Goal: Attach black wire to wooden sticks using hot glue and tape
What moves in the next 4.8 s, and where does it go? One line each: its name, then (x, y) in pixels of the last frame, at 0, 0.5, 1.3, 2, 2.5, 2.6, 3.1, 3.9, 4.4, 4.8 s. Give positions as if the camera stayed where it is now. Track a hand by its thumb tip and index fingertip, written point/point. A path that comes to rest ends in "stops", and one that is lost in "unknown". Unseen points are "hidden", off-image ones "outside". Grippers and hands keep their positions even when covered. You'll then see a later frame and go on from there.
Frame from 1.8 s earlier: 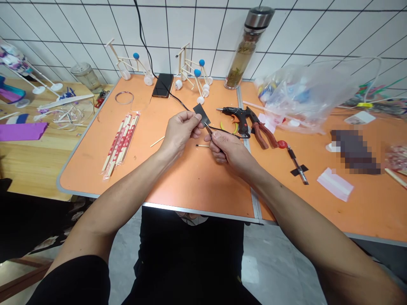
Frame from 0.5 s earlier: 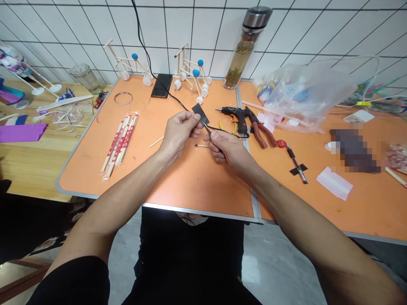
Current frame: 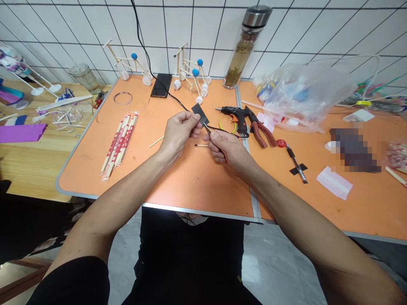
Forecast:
small black rectangular sheet: (200, 114) (200, 114) (200, 114) (200, 114) (197, 111) (196, 111) (208, 120) (210, 136) (211, 131) (211, 137)
purple thread snips: (208, 130) (208, 130) (208, 130) (208, 130) (207, 131) (208, 129) (228, 125) (227, 129) (235, 120) (230, 122)
left hand: (206, 110)/(197, 122) (207, 110)/(197, 122) (205, 110)/(197, 122) (206, 110)/(197, 121) (204, 108)/(195, 120) (203, 107)/(193, 120) (215, 119)/(203, 129) (208, 135)/(208, 131) (210, 135)/(207, 133) (213, 138)/(210, 137)
right hand: (207, 131)/(207, 140) (207, 131)/(207, 140) (207, 131)/(207, 140) (207, 131)/(207, 141) (207, 131)/(206, 141) (208, 130)/(208, 141) (212, 124)/(217, 133) (218, 134)/(222, 139) (221, 121)/(223, 132) (212, 128)/(220, 133)

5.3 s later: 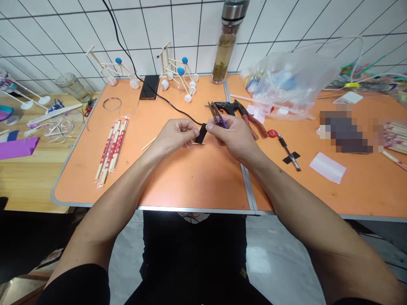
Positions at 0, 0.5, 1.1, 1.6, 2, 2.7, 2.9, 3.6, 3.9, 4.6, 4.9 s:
small black rectangular sheet: (202, 134) (201, 135) (184, 109) (184, 109) (185, 109) (186, 110) (186, 110) (186, 110) (187, 110) (187, 110) (189, 112)
purple thread snips: (218, 118) (218, 118) (203, 131) (199, 132) (197, 129) stops
left hand: (200, 134)/(197, 135) (203, 138)/(196, 139) (191, 109)/(181, 118) (193, 108)/(182, 118) (193, 108)/(182, 118) (195, 107)/(184, 119) (195, 108)/(184, 118) (195, 109)/(185, 118) stops
right hand: (201, 124)/(210, 130) (201, 121)/(209, 129) (203, 120)/(200, 136) (198, 125)/(195, 138) stops

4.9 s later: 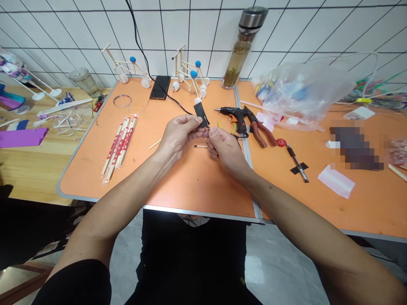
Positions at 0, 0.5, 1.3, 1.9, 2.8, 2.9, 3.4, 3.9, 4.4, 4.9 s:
small black rectangular sheet: (202, 114) (202, 115) (203, 117) (204, 118) (206, 120) (206, 121) (206, 121) (204, 124) stops
left hand: (209, 114)/(198, 123) (207, 115)/(199, 123) (205, 119)/(201, 125) (210, 119)/(201, 127) (211, 123)/(203, 129) (213, 122)/(204, 129) (207, 122)/(200, 121) (210, 115)/(199, 123) stops

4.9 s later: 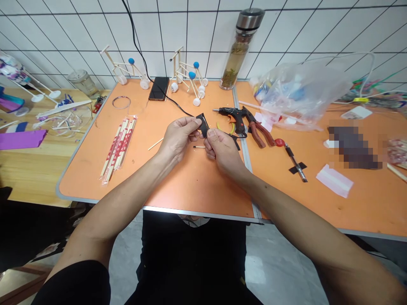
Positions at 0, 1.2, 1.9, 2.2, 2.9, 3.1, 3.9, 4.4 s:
small black rectangular sheet: (203, 125) (202, 127) (203, 124) (201, 120) (205, 126) (209, 130) (184, 129) hidden
purple thread snips: (207, 139) (207, 139) (210, 143) (211, 145) (211, 170) stops
left hand: (208, 116)/(198, 126) (206, 119)/(195, 126) (209, 115)/(197, 123) (205, 113)/(194, 120) (209, 119)/(198, 123) (215, 125)/(202, 128) (186, 128)/(183, 123) (194, 128)/(191, 125)
right hand: (207, 127)/(208, 142) (207, 127)/(209, 143) (209, 125)/(204, 141) (208, 126)/(202, 143) (212, 128)/(216, 127) (206, 130)/(212, 129) (210, 135)/(215, 136) (209, 136)/(212, 137)

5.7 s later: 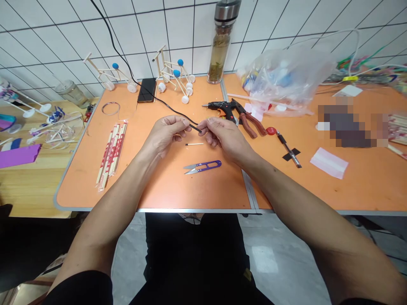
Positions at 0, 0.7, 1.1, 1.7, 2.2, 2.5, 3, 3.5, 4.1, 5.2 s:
thin black strip: (196, 129) (196, 123) (201, 121) (200, 123) (197, 125) (196, 125) (199, 131) (199, 132) (198, 129) (194, 132)
short wooden stick with dark tip: (194, 144) (194, 144) (200, 144) (189, 123) (188, 122) (188, 126) (190, 126) hidden hidden (191, 148)
left hand: (195, 122)/(185, 128) (189, 116)/(183, 117) (196, 141)/(198, 141) (186, 127)/(189, 125) (189, 128)/(192, 126) (188, 133)/(193, 126) (193, 126)/(190, 129) (197, 127)/(190, 130) (194, 129)/(192, 129) (207, 145)/(198, 109)
right hand: (203, 115)/(200, 130) (198, 129)/(205, 131) (204, 125)/(209, 127) (202, 128)/(206, 130) (201, 130)/(203, 132) (201, 130)/(203, 133) (198, 127)/(201, 135) (198, 124)/(201, 129) (200, 132)/(201, 135) (189, 133)/(199, 136)

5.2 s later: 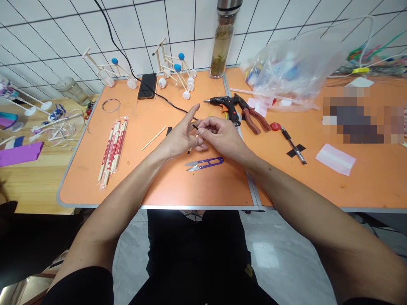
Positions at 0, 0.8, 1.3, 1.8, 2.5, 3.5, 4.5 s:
thin black strip: (196, 128) (201, 125) (204, 144) stops
short wooden stick with dark tip: (193, 145) (199, 132) (185, 126) (185, 125) (178, 120) (177, 116) (176, 113)
black hot glue gun: (226, 103) (226, 103) (226, 103) (225, 102) (228, 89) (224, 88) (208, 102)
left hand: (209, 142)/(200, 104) (206, 135)/(201, 134) (187, 126)/(186, 127) (190, 123)/(185, 125) (184, 118)/(179, 121) (184, 114)/(178, 118) (177, 113)/(177, 116)
right hand: (191, 129)/(201, 132) (199, 128)/(203, 129) (205, 140)/(206, 143) (230, 114)/(226, 115) (229, 105)/(234, 100) (218, 98)/(220, 104) (207, 110)/(209, 113)

